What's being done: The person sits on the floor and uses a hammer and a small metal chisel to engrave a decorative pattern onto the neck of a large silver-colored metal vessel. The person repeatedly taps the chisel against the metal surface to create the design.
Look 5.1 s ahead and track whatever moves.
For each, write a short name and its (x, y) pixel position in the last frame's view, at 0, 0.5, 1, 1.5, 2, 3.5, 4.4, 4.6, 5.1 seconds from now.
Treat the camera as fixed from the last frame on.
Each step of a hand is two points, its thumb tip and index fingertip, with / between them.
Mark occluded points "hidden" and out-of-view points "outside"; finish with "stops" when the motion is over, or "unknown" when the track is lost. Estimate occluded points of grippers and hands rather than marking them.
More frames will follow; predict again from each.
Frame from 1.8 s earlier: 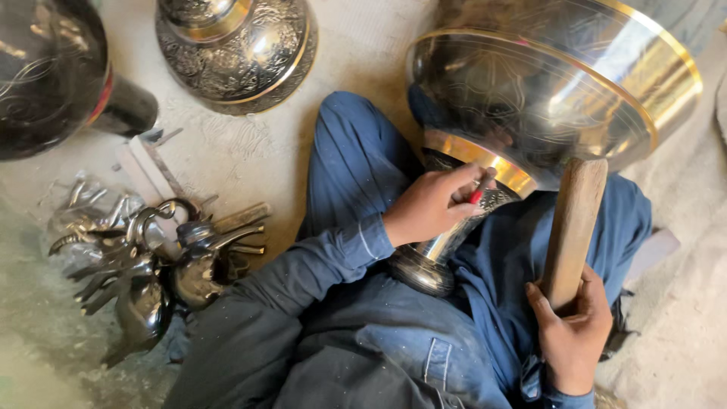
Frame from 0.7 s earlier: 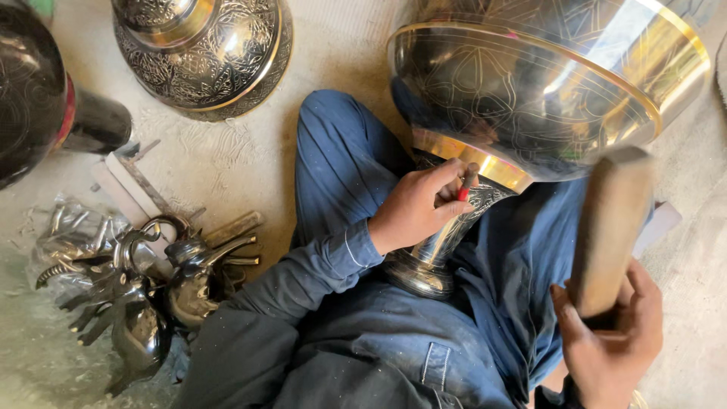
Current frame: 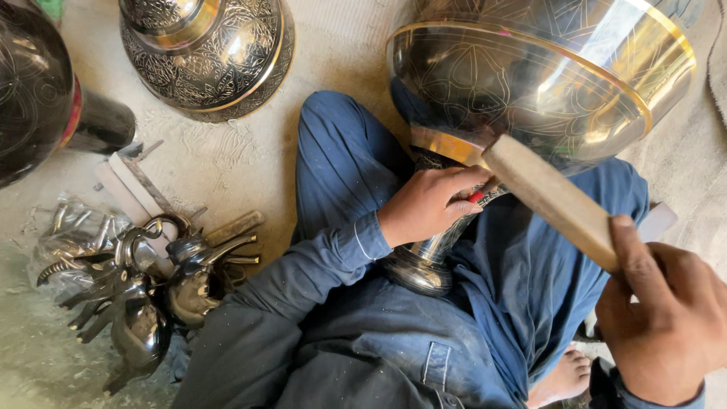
wooden mallet stick: (562, 210) (525, 229) (554, 217) (590, 239) (598, 228) (547, 215) (614, 174) (580, 176) (581, 197)
small red metal chisel: (478, 195) (431, 214) (478, 202) (506, 207) (501, 205) (462, 202) (480, 196) (469, 198) (483, 204)
left hand: (480, 207)/(493, 172) (458, 213)/(452, 200) (479, 214)/(486, 187) (493, 224)/(518, 199) (489, 224)/(511, 196) (473, 210)/(467, 190) (481, 212)/(490, 176) (474, 211)/(474, 183) (482, 219)/(493, 185)
right hand: (629, 273)/(622, 229) (605, 267)/(566, 222) (627, 286)/(629, 241) (597, 300)/(625, 261) (591, 282)/(625, 248) (620, 265)/(594, 218) (610, 247)/(623, 202) (617, 247)/(617, 189) (620, 262)/(636, 208)

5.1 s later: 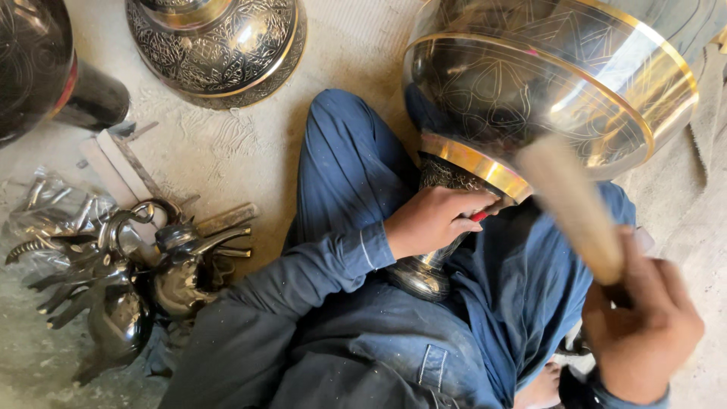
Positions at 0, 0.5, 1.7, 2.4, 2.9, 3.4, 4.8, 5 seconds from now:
wooden mallet stick: (577, 216) (570, 245) (610, 229) (566, 194) (537, 231) (546, 230) (559, 258) (556, 257)
small red metal chisel: (482, 215) (500, 227) (489, 213) (466, 208) (455, 218) (475, 217) (487, 235) (488, 238)
left hand: (480, 230)/(493, 197) (484, 245)/(500, 225) (480, 228)/(504, 197) (468, 224)/(473, 196) (462, 229)/(461, 206) (468, 230)/(490, 200) (471, 252)/(494, 235) (471, 253)/(500, 237)
right hand: (608, 280)/(627, 230) (564, 293)/(593, 266) (578, 272)/(606, 244) (587, 242)/(605, 196) (593, 265)/(581, 224) (575, 270)/(598, 237) (560, 304)/(586, 278) (552, 307)/(584, 279)

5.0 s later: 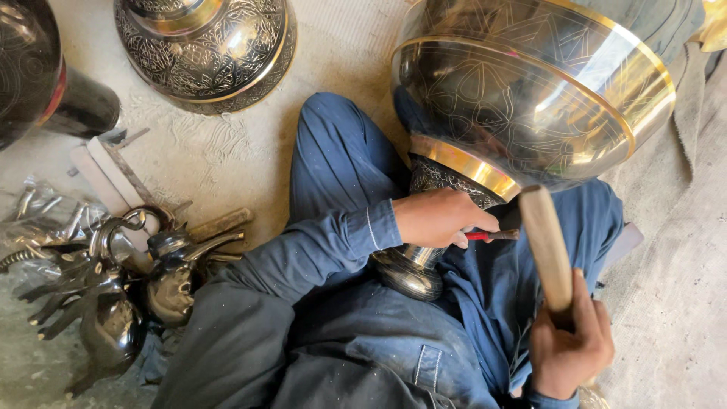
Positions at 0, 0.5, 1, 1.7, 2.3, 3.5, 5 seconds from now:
wooden mallet stick: (550, 254) (564, 244) (598, 228) (536, 203) (634, 198) (593, 256) (618, 285)
small red metal chisel: (482, 236) (471, 218) (470, 216) (443, 212) (463, 214) (477, 232) (476, 193)
left hand: (465, 252)/(493, 235) (464, 239)/(487, 206) (463, 233)/(485, 199) (451, 227)/(444, 206) (459, 230)/(475, 192) (464, 251)/(486, 232) (469, 212)/(488, 172)
right hand: (547, 304)/(578, 275) (550, 286)/(581, 258) (569, 271)/(594, 242) (581, 251)/(576, 201) (577, 252)/(612, 220) (563, 297)/(593, 273) (521, 294)/(541, 281)

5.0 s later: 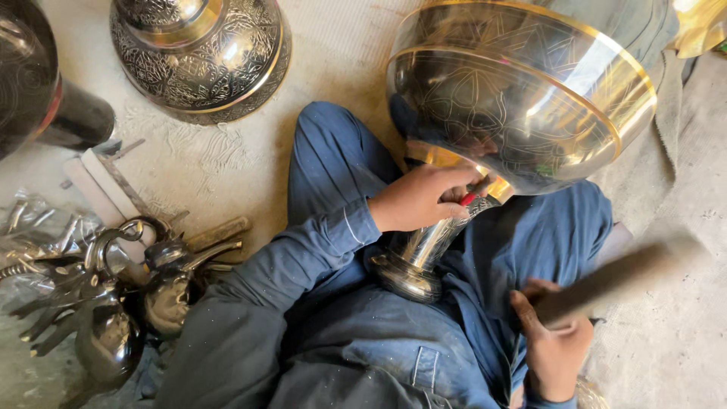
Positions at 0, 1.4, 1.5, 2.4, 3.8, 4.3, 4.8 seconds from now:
wooden mallet stick: (611, 282) (549, 254) (580, 253) (542, 234) (541, 298) (552, 312) (553, 267)
small red metal chisel: (471, 197) (493, 226) (492, 223) (481, 211) (491, 241) (493, 234) (488, 222)
left hand: (465, 215)/(482, 176) (468, 240)/(498, 227) (470, 238)/(501, 222) (468, 229)/(492, 204) (467, 246)/(501, 247) (466, 245)/(499, 238) (467, 238)/(506, 215)
right hand: (519, 295)/(537, 281) (509, 316)/(533, 317) (516, 311)/(541, 311) (538, 304)/(561, 291) (522, 354)/(560, 321) (523, 347)/(562, 330) (550, 314)/(589, 287)

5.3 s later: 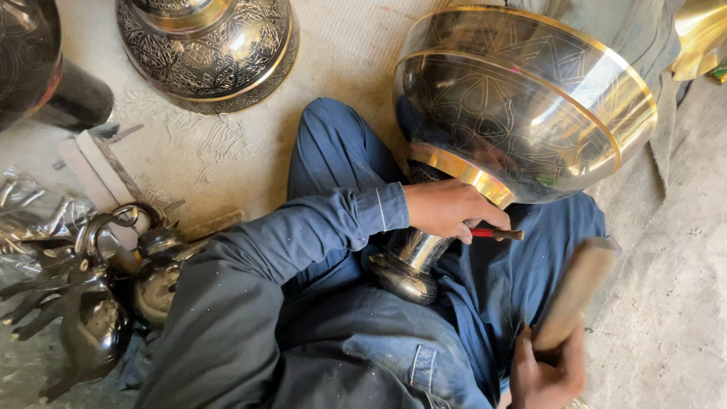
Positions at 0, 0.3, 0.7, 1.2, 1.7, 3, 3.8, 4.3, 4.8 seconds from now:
wooden mallet stick: (573, 298) (540, 295) (528, 311) (556, 292) (566, 228) (557, 301) (538, 301) (560, 287) (560, 324)
small red metal chisel: (490, 233) (489, 239) (484, 251) (482, 237) (464, 217) (479, 243) (476, 232) (476, 234) (479, 250)
left hand: (466, 246)/(507, 230) (464, 249)/(497, 243) (460, 254)/(488, 259) (457, 247)/(486, 238) (452, 234)/(477, 205) (454, 254)/(493, 245) (454, 246)/(485, 230) (455, 249)/(483, 234) (455, 256)/(492, 251)
right hand: (527, 331)/(571, 309) (521, 343)/(560, 313) (515, 350)/(550, 329) (531, 328)/(572, 304) (559, 280)/(583, 240) (523, 331)/(564, 312) (516, 342)/(553, 315) (531, 324)/(569, 300) (518, 343)/(561, 326)

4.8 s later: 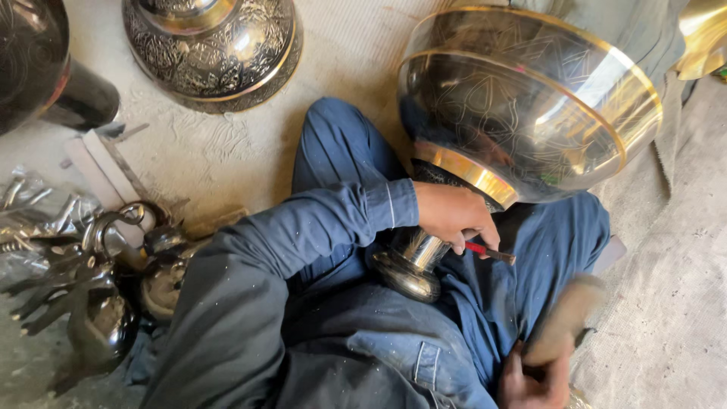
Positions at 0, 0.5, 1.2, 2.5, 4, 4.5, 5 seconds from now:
wooden mallet stick: (563, 324) (535, 286) (548, 228) (535, 265) (573, 279) (546, 300) (525, 274)
small red metal chisel: (483, 250) (480, 243) (462, 218) (473, 233) (466, 228) (475, 247) (462, 237)
left hand: (458, 256)/(495, 251) (456, 254)/(484, 248) (453, 235)/(474, 206) (458, 250)/(486, 233) (454, 246)/(476, 222) (453, 260)/(486, 248) (446, 252)/(473, 235)
right hand: (521, 343)/(564, 326) (526, 332)/(554, 304) (573, 284)/(580, 234) (547, 315)/(570, 284) (532, 313)/(571, 291) (530, 333)/(563, 315) (533, 316)/(561, 292)

